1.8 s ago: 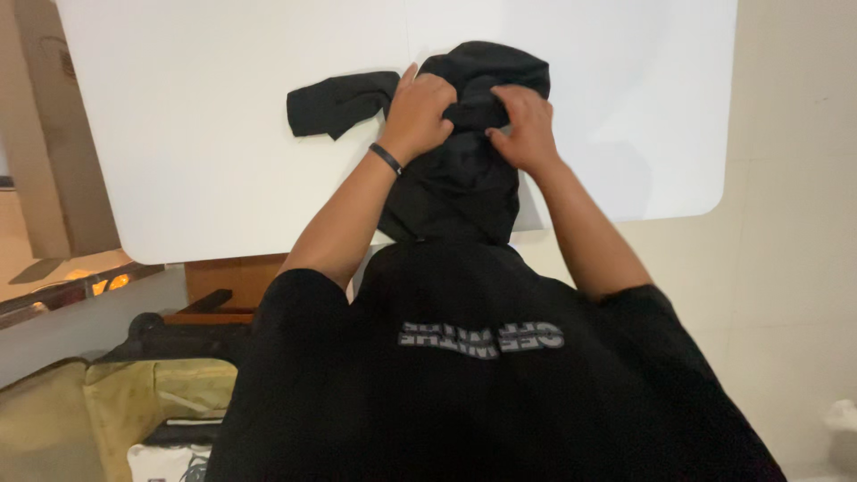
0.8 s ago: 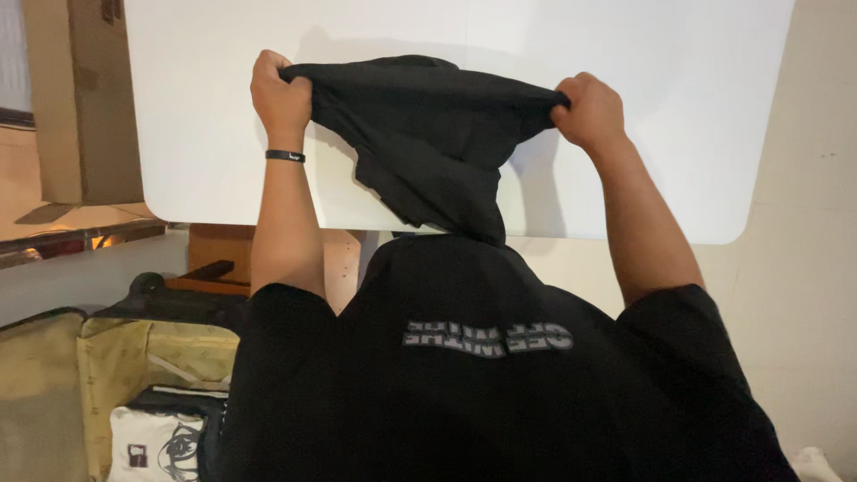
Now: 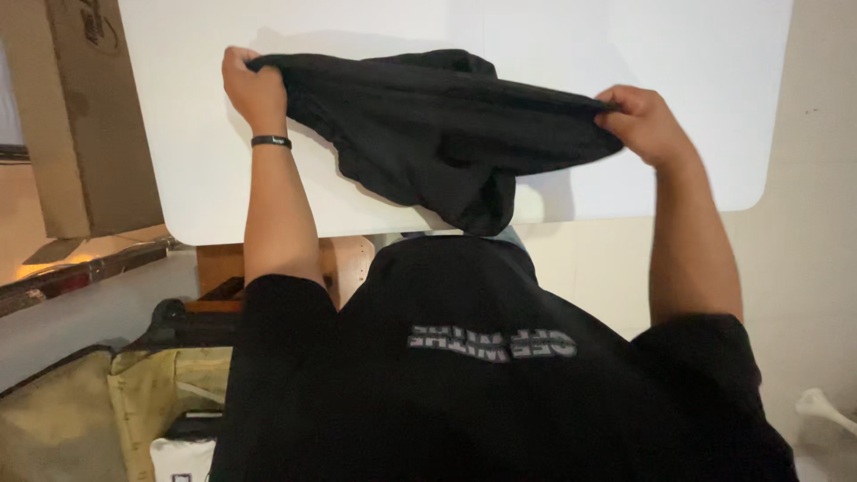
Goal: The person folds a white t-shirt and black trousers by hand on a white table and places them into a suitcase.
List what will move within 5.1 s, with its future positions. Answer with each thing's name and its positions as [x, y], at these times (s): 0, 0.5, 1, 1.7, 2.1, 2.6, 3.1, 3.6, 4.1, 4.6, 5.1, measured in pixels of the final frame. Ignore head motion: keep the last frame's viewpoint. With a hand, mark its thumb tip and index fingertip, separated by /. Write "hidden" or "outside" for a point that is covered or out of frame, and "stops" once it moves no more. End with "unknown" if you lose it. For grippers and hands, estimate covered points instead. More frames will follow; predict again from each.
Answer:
black trousers: [431, 123] [458, 101] [464, 54] [447, 75] [461, 83] [468, 85] [467, 95] [477, 110] [475, 119] [473, 131] [493, 140]
left hand: [264, 69]/[258, 63] [273, 31]/[268, 22] [258, 21]/outside [322, 114]/[311, 114] [319, 112]/[310, 120] [327, 145]/[321, 143] [300, 153]/[296, 148] [322, 180]/[309, 168] [311, 189]/[309, 183] [313, 191]/[290, 188] [488, 129]/[496, 103]
right hand: [600, 118]/[595, 114] [712, 94]/[714, 95] outside [563, 118]/[563, 118] [623, 170]/[625, 171] [569, 145]/[571, 133] [666, 129]/[671, 137] [766, 138]/[774, 127] [733, 179]/[732, 170] [752, 169]/[774, 155] [743, 160]/[757, 163]

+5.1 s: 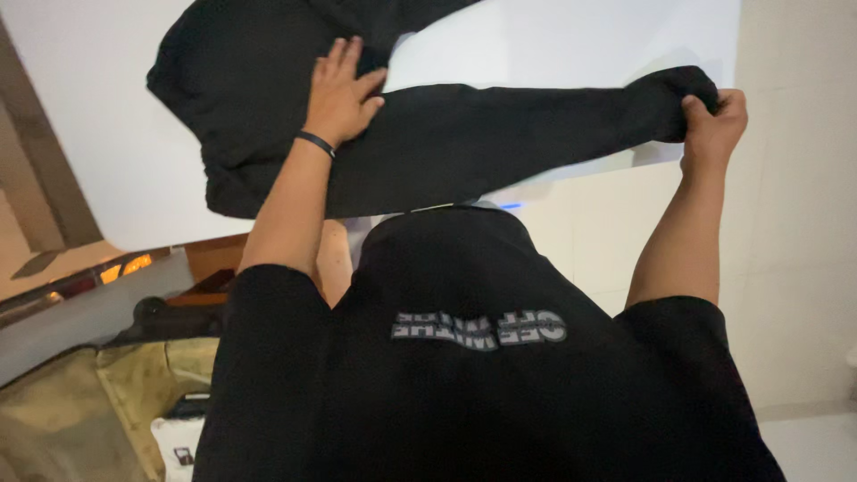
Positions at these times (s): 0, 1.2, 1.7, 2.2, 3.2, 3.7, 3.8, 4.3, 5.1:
black trousers: [388, 114] [386, 67] [346, 52] [382, 23] [328, 13] [353, 39] stops
left hand: [378, 103]/[380, 73] [327, 53]/[321, 50] [285, 69]/[229, 55] outside outside [280, 55]/[244, 19] [301, 85]/[270, 48] [383, 149]/[355, 101] [291, 153]/[258, 136]
right hand: [690, 101]/[706, 102] [745, 47]/[752, 15] outside outside outside outside outside [559, 48]/[576, 9] [358, 123]/[341, 81]

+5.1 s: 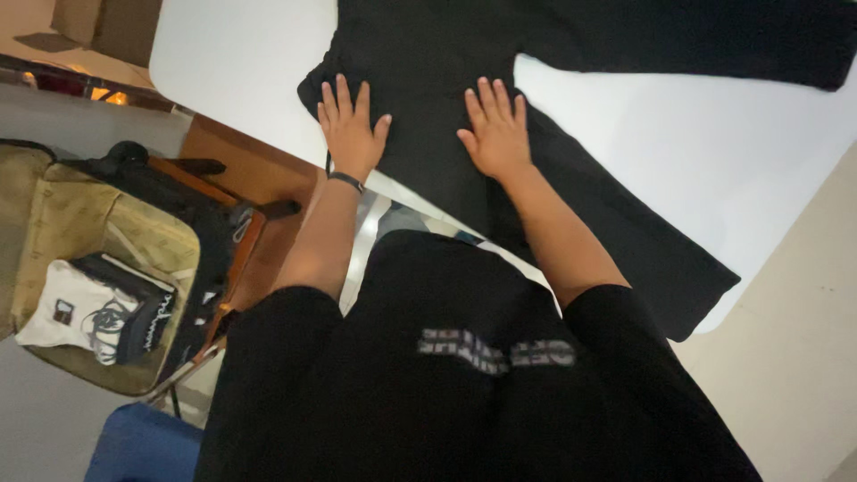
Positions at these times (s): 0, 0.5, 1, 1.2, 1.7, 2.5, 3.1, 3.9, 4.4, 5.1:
black trousers: [506, 70] [506, 70] [491, 70] [495, 68] [462, 61] [500, 64] [501, 75] stops
left hand: [388, 119]/[373, 88] [327, 129]/[305, 125] [344, 86]/[341, 77] [320, 45]/[313, 34] [352, 73]/[350, 58] [349, 72]/[348, 34] [343, 81]/[348, 47] [487, 107]/[510, 71] [494, 161]/[521, 128] [528, 219]/[558, 189]
right hand: [460, 134]/[471, 91] [428, 142]/[430, 112] [334, 145]/[331, 123] [409, 124]/[413, 124] outside [479, 73]/[474, 77] [506, 136]/[531, 122] [663, 246]/[690, 246] [703, 233]/[739, 234] [697, 245]/[738, 234]

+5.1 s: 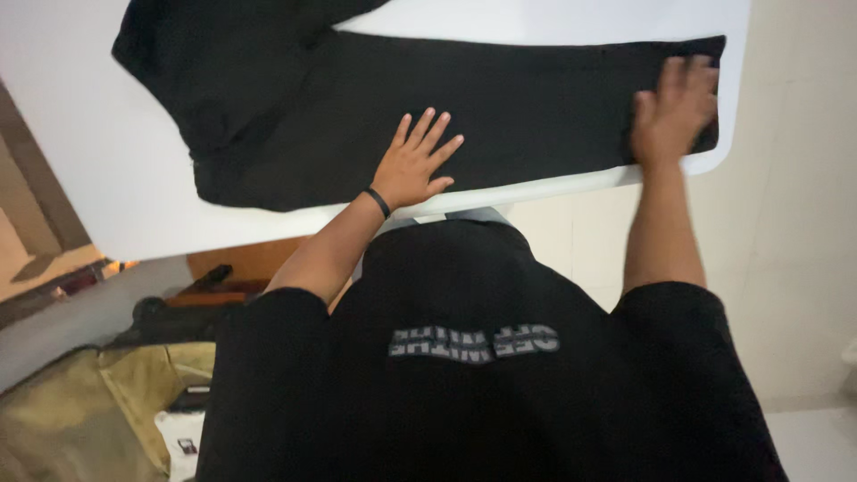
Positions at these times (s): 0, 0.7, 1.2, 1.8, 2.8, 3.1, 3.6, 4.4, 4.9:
black trousers: [355, 60] [355, 60] [355, 60] [334, 37] [339, 59] [385, 76] [429, 91] [421, 120] [430, 128]
left hand: [453, 183]/[461, 139] [317, 161]/[274, 140] [308, 106]/[277, 80] [177, 5]/outside [154, 63]/[123, 54] [163, 126]/[151, 115] [195, 135]/[213, 150] [190, 183]/[191, 170] [207, 215]/[192, 200]
right hand: [641, 94]/[675, 56] [643, 90]/[702, 57] [583, 22]/outside outside outside outside [632, 62]/[627, 54] [625, 161]/[619, 144] [653, 171]/[642, 159]

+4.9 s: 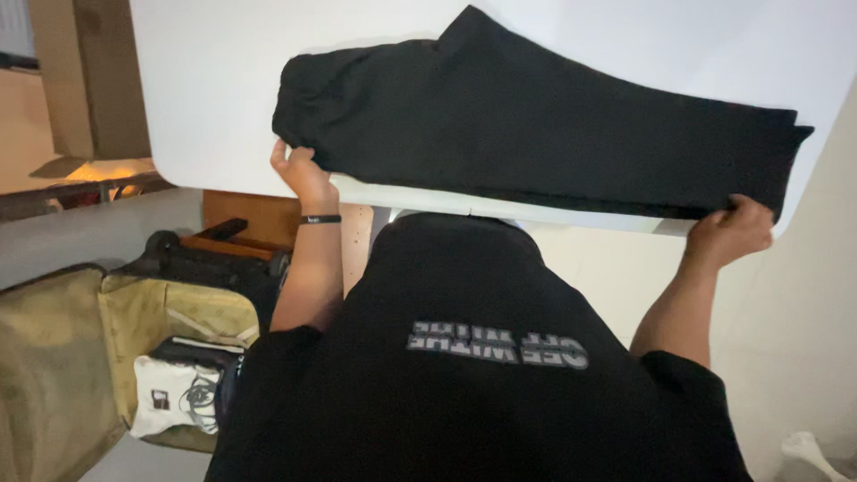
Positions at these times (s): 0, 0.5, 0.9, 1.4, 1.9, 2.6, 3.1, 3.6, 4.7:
black trousers: [522, 127] [522, 123] [529, 124] [523, 122] [522, 126] [523, 125] [523, 125] [543, 111] [528, 109]
left hand: [305, 145]/[289, 125] [306, 133]/[295, 135] [344, 123]/[338, 105] [287, 111]/[270, 96] [296, 68]/[272, 61] [349, 72]/[332, 41] [458, 68]/[460, 18] [513, 108]/[514, 63] [513, 111]/[508, 64]
right hand: [736, 222]/[728, 208] [649, 171]/[647, 151] [353, 159]/[345, 103] [379, 137]/[371, 121] [387, 169]/[389, 116] [563, 137]/[589, 108] [726, 146]/[766, 130] [845, 104]/outside [810, 90]/[825, 87]

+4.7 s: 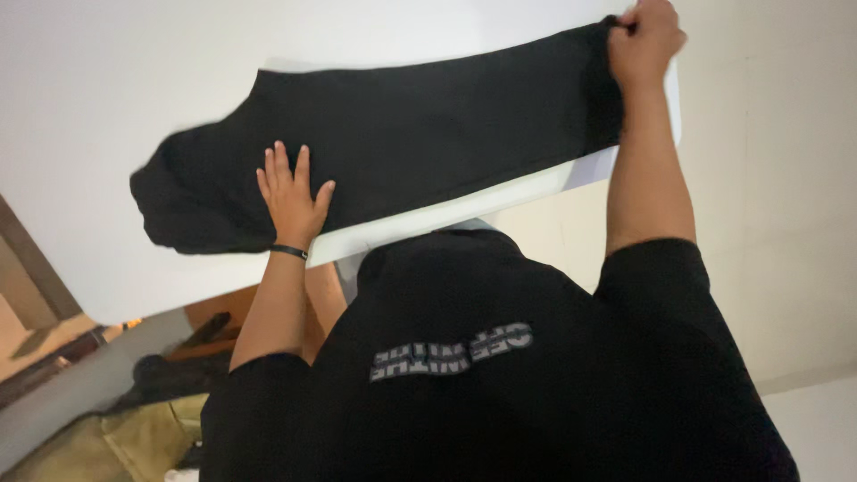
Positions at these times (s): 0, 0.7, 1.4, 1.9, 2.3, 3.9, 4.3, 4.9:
black trousers: [388, 145] [398, 147] [408, 145] [404, 140] [409, 136] hidden [401, 142] [401, 142]
left hand: [332, 183]/[304, 148] [291, 88]/[294, 81] [286, 92]/[286, 78] [310, 97]/[298, 73] [390, 205]/[383, 181] [409, 198]/[412, 189] [350, 134]/[327, 98] [401, 219]/[397, 202]
right hand: [623, 33]/[631, 27] [633, 70]/[654, 66] [646, 67]/[664, 45] [622, 83]/[635, 78] [639, 66]/[646, 71] unknown

